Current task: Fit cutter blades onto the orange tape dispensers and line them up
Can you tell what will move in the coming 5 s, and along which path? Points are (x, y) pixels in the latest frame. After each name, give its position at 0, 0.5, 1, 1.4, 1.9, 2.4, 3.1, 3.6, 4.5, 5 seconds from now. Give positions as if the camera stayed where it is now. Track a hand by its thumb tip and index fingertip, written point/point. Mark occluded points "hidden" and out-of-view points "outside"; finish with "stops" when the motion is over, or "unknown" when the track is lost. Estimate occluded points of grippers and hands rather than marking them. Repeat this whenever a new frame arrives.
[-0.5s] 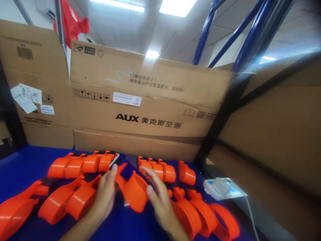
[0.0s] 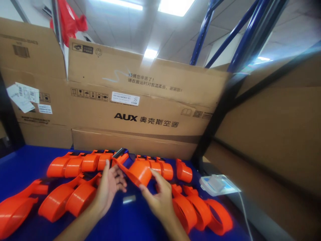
orange tape dispenser: (137, 172) (177, 155) (176, 156) (175, 162) (174, 166) stops
orange tape dispenser: (184, 172) (184, 172) (184, 172) (184, 172) (182, 172) (184, 166) (125, 171) (115, 180) (123, 194) (124, 196)
small metal cutter blade: (129, 199) (129, 199) (129, 199) (129, 199) (129, 199) (129, 199) (129, 199) (135, 184) (143, 165) (143, 166)
left hand: (111, 161)/(124, 166) (130, 173)/(134, 176) (129, 171)/(134, 175) (133, 176)/(137, 180) (134, 178)/(138, 181) (135, 179)/(139, 182) (120, 163)/(125, 162) (115, 163)/(118, 170) (125, 169)/(126, 178) (126, 170)/(127, 178)
right hand: (141, 183)/(147, 169) (180, 153)/(186, 162) (178, 152)/(186, 165) (175, 156)/(181, 167) (182, 160)/(183, 163) (185, 164)/(189, 163) (128, 177)/(129, 165) (131, 199)/(129, 193) (147, 162)/(146, 167) (148, 162)/(147, 170)

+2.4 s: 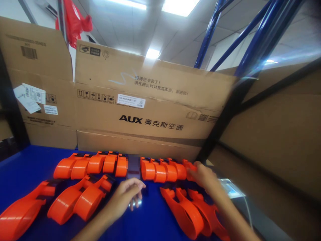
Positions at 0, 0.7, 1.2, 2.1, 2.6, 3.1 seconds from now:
orange tape dispenser: (191, 171) (136, 179) (125, 188) (133, 203) stops
small metal cutter blade: (136, 203) (136, 203) (141, 190) (150, 168) stops
left hand: (142, 184)/(145, 186) (127, 167)/(131, 166) (121, 167)/(125, 174) (132, 173)/(132, 182) stops
right hand: (189, 168)/(193, 166) (136, 182)/(136, 170) (137, 203)/(135, 197) (154, 167)/(152, 171) (155, 167)/(153, 174) (154, 166)/(151, 170)

